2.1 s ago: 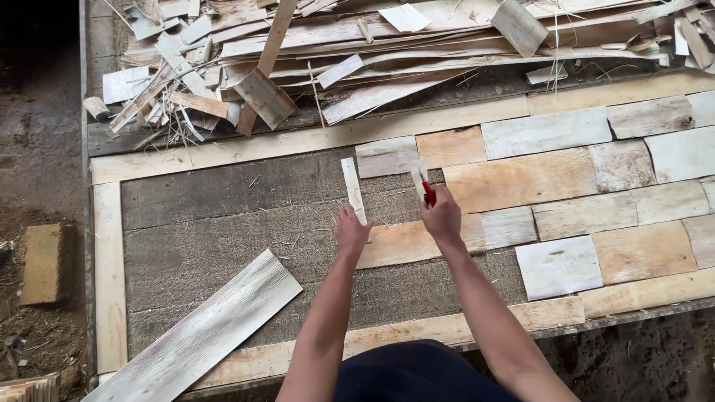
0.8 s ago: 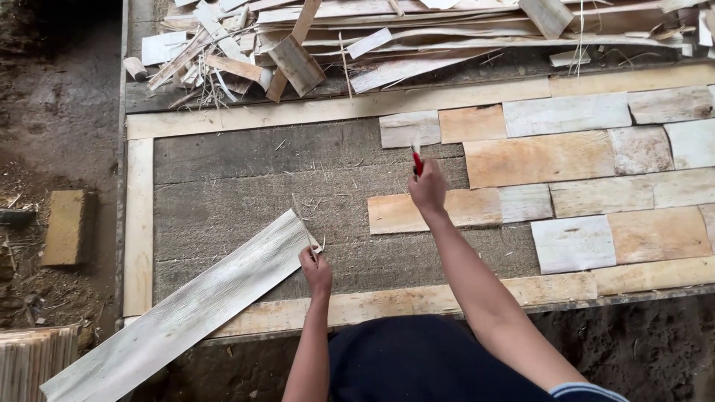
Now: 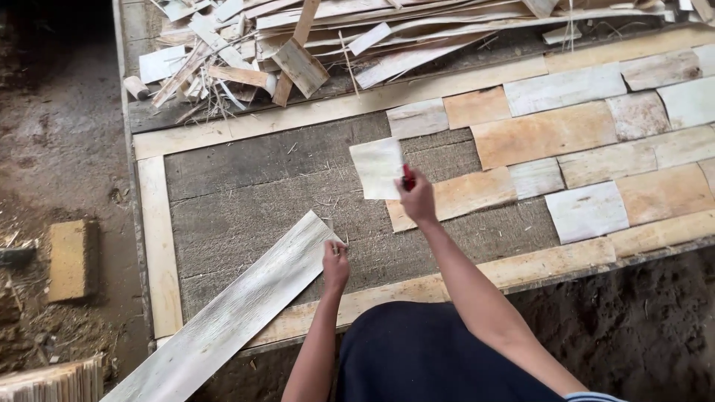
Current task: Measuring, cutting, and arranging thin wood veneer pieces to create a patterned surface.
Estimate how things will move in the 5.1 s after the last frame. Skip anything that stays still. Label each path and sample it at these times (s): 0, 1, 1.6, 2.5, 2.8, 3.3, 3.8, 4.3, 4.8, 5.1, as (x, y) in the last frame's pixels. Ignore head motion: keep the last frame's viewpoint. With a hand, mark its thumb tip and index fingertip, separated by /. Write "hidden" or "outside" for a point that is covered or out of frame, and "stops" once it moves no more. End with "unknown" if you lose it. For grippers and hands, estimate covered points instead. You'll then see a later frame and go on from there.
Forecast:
red utility knife: (408, 176) (529, 194) (533, 179) (548, 177) (538, 174) (531, 181) stops
narrow pale veneer strip: (332, 232) (377, 197) (389, 194) (373, 197) (369, 193) (379, 191) stops
square white veneer piece: (378, 169) (422, 255) stops
long orange veneer piece: (451, 198) (451, 198) (455, 196) (459, 185) (453, 186) (457, 197) stops
left hand: (341, 249)/(344, 247) (391, 225)/(382, 223) (401, 224)/(397, 219) (395, 216)/(397, 216) (390, 217)/(392, 215) (395, 220)/(397, 216) stops
right hand: (391, 181)/(401, 181) (516, 205)/(523, 202) (521, 193)/(529, 191) (527, 183)/(532, 176) (520, 181)/(526, 181) (520, 193)/(520, 188) stops

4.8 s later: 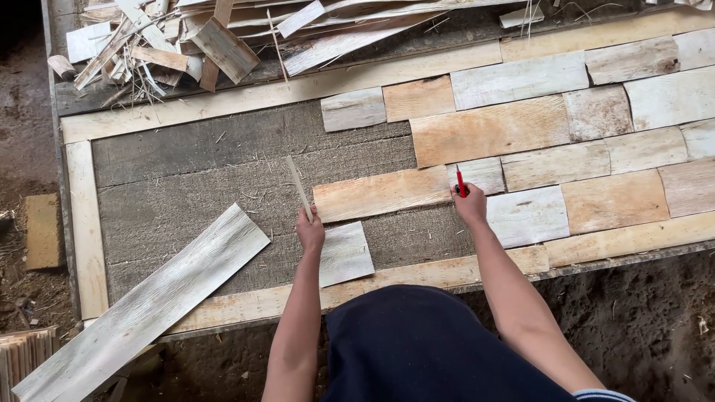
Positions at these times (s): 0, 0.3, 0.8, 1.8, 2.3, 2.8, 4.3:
red utility knife: (460, 184) (461, 185) (460, 188) (368, 244) (378, 249) (380, 253) (401, 222)
narrow pale veneer strip: (299, 189) (300, 190) (296, 194) (278, 235) (259, 231) (260, 230) (287, 201)
square white veneer piece: (345, 254) (345, 254) (345, 254) (337, 256) (328, 255) (332, 250) (353, 223)
left hand: (315, 218)/(316, 214) (316, 219)/(316, 215) (314, 222)/(314, 220) (307, 259)/(298, 260) (297, 252)/(285, 252) (300, 252)/(287, 254) (322, 223)/(310, 227)
right hand: (451, 192)/(454, 187) (451, 194)/(453, 188) (452, 197)/(451, 194) (355, 258)/(366, 256) (361, 247)/(362, 244) (370, 238)/(366, 253) (380, 229)/(386, 218)

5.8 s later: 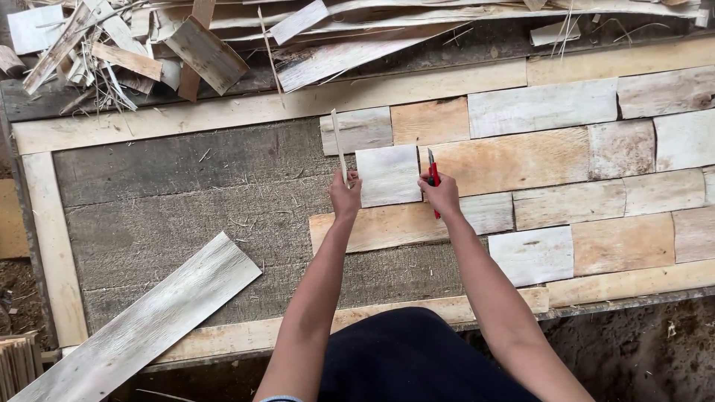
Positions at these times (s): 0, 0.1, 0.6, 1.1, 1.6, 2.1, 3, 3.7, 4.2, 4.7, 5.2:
red utility knife: (433, 179) (434, 178) (435, 185) (393, 244) (357, 267) (301, 267) (282, 257) (256, 250) (249, 238) stops
narrow pale veneer strip: (340, 148) (342, 149) (340, 154) (289, 221) (221, 270) (171, 275) (142, 266) stops
square white veneer piece: (388, 175) (389, 175) (393, 183) (355, 207) (313, 254) (259, 260) (232, 257) (236, 253) (238, 250) stops
long grey-white veneer sheet: (134, 338) (134, 338) (134, 338) (134, 338) (134, 338) (114, 354) (98, 344) stops
left hand: (361, 183)/(352, 181) (362, 183)/(353, 182) (368, 188)/(357, 187) (336, 238)/(322, 244) (236, 282)/(224, 282) (214, 315)/(174, 285) (210, 275)/(204, 257) (259, 268)/(249, 234) (259, 265)/(252, 233) stops
right hand: (419, 181)/(421, 175) (418, 183)/(420, 178) (419, 190)/(420, 183) (371, 236)/(381, 234) (334, 269)/(346, 261) (283, 269)/(290, 261) (264, 260)/(270, 251) (246, 254)/(260, 253) (241, 248)/(259, 241) stops

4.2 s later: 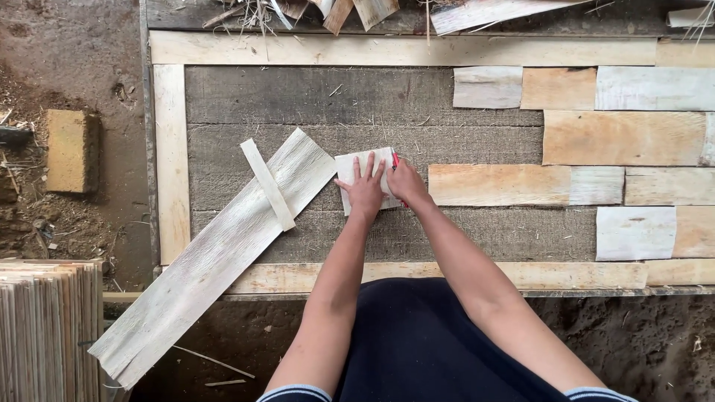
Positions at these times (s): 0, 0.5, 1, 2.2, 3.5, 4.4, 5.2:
red utility knife: (394, 163) (395, 161) (396, 160) (398, 180) (403, 209) (412, 230) (458, 238)
square white veneer piece: (368, 180) (368, 180) (368, 179) (365, 179) (369, 180) (372, 179) (409, 207)
left hand: (387, 196)/(385, 164) (386, 196)/(385, 163) (387, 195)/(385, 163) (384, 195)/(386, 161) (389, 196)/(388, 161) (390, 197)/(381, 161) (388, 193)/(383, 190)
right hand: (389, 170)/(399, 170) (390, 168)/(398, 169) (391, 168)/(401, 168) (390, 192)/(399, 190) (398, 220)/(406, 220) (406, 240)/(409, 242) (456, 209)/(442, 226)

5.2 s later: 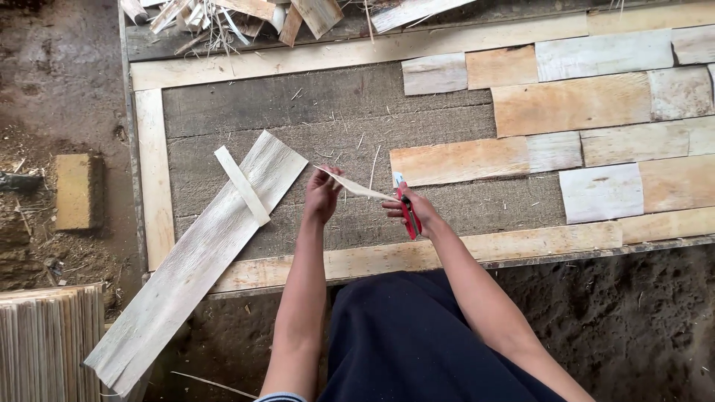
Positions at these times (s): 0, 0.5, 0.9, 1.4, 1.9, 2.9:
red utility knife: (407, 209) (470, 175) (489, 176) (515, 128) (516, 112) (510, 110)
square white veneer piece: (357, 185) (417, 165) (441, 163) (463, 123) (466, 108) (468, 107)
left hand: (337, 175)/(331, 172) (396, 176)/(388, 161) (414, 176)/(407, 157) (438, 143)/(428, 127) (445, 131)/(432, 114) (453, 132)/(440, 103)
right hand: (399, 181)/(392, 201) (447, 173)/(455, 168) (472, 178)/(475, 171) (499, 130)/(500, 125) (503, 113)/(502, 111) (499, 120)/(498, 115)

